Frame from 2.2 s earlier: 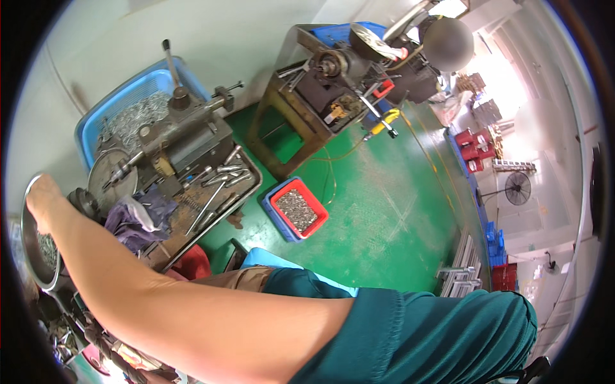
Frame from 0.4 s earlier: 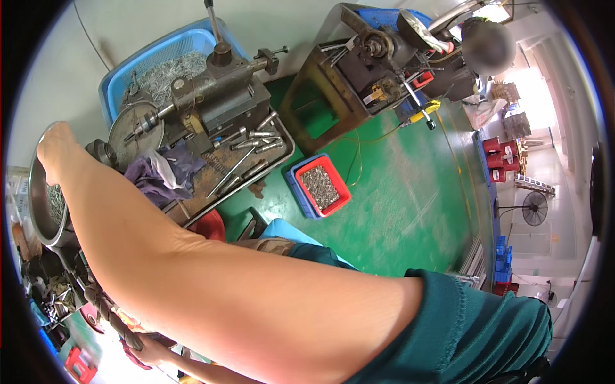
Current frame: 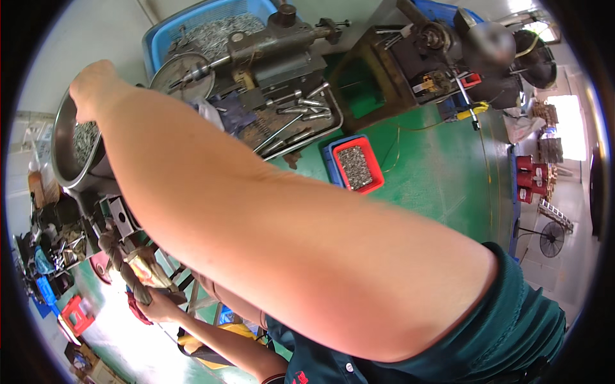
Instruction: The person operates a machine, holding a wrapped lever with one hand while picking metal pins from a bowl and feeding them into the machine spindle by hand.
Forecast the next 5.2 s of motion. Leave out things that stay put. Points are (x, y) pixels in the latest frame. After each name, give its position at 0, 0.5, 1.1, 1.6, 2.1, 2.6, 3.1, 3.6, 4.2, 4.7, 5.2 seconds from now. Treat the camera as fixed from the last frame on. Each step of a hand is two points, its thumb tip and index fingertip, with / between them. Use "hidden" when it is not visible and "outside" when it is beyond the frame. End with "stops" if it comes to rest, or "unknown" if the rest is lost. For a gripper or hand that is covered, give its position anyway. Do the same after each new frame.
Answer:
cloth-wrapped lever: (117, 259) (120, 273) stops

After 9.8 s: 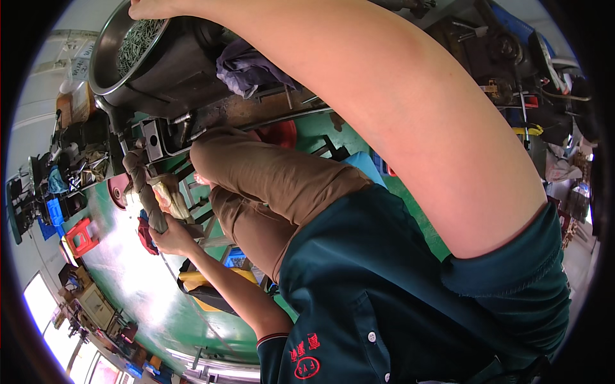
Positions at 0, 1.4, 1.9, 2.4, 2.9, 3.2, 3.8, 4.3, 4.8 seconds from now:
right hand: (138, 4)/(140, 6) (135, 3)/(138, 6) (136, 5)/(137, 9) (134, 5)/(139, 9) (118, 9)/(125, 14) outside/(178, 4) outside/(137, 2) (137, 1)/(140, 5) (140, 1)/(142, 4)

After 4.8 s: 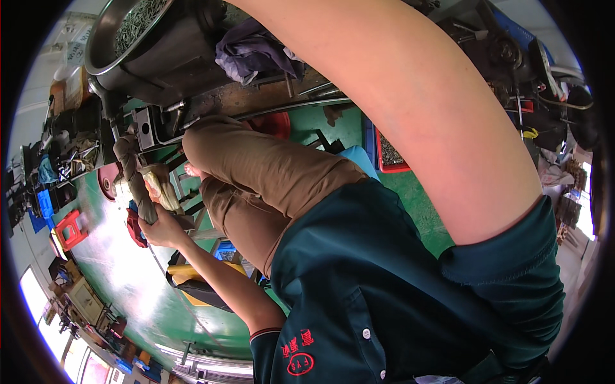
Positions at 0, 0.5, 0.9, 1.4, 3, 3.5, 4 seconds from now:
cloth-wrapped lever: (131, 171) (130, 172) (130, 169) (130, 169) (129, 171) (135, 128) (128, 175)

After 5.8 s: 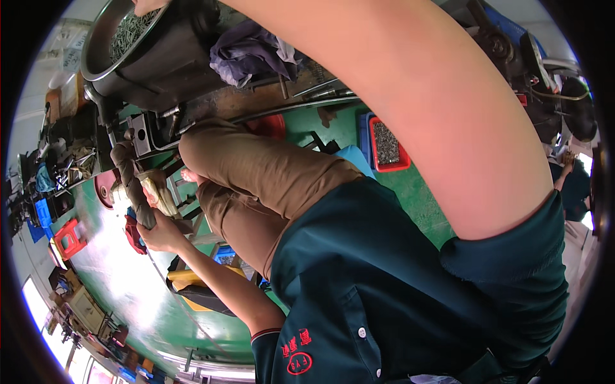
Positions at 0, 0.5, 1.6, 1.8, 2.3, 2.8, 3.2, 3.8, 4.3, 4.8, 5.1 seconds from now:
cloth-wrapped lever: (128, 177) (129, 171) (129, 169) (129, 170) (128, 170) (132, 166) (135, 167) (128, 175) stops
small metal pin: hidden hidden hidden hidden hidden hidden outside (211, 17) hidden hidden hidden
left hand: (151, 209)/(144, 218) (151, 203)/(142, 213) (152, 202)/(145, 211) (152, 203)/(145, 213) (151, 203)/(144, 212) (153, 200)/(147, 208) (154, 198)/(145, 202) (153, 208)/(143, 212) stops
right hand: (140, 8)/outside (143, 4)/outside (147, 1)/outside (146, 1)/outside (145, 1)/outside outside outside (229, 8)/(221, 6) (232, 16)/(220, 12) (231, 14)/(221, 10) (231, 11)/(224, 8)

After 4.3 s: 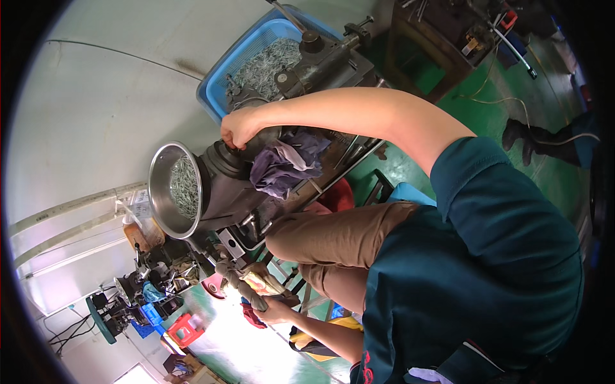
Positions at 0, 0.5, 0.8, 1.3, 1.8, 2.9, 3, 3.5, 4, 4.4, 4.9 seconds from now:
metal tailstock lever with black grip: (285, 13) (285, 13) (285, 13) (285, 13) (285, 13) (285, 13) (285, 13) (285, 13) (330, 13) (342, 28) (340, 33)
left hand: (261, 298)/(255, 303) (259, 296)/(254, 301) (260, 296)/(255, 301) (261, 295)/(256, 303) (261, 294)/(255, 302) (246, 305)/(244, 311) (244, 303)/(240, 307) (251, 303)/(239, 305) (246, 302)/(241, 305) stops
right hand: (245, 147)/(235, 146) (244, 146)/(234, 144) (241, 143)/(235, 141) (245, 143)/(238, 141) (244, 144)/(236, 141) (241, 146)/(235, 142) (242, 139)/(235, 135) (277, 18)/(288, 10) outside (369, 18)/(396, 14) (372, 23)/(400, 20)

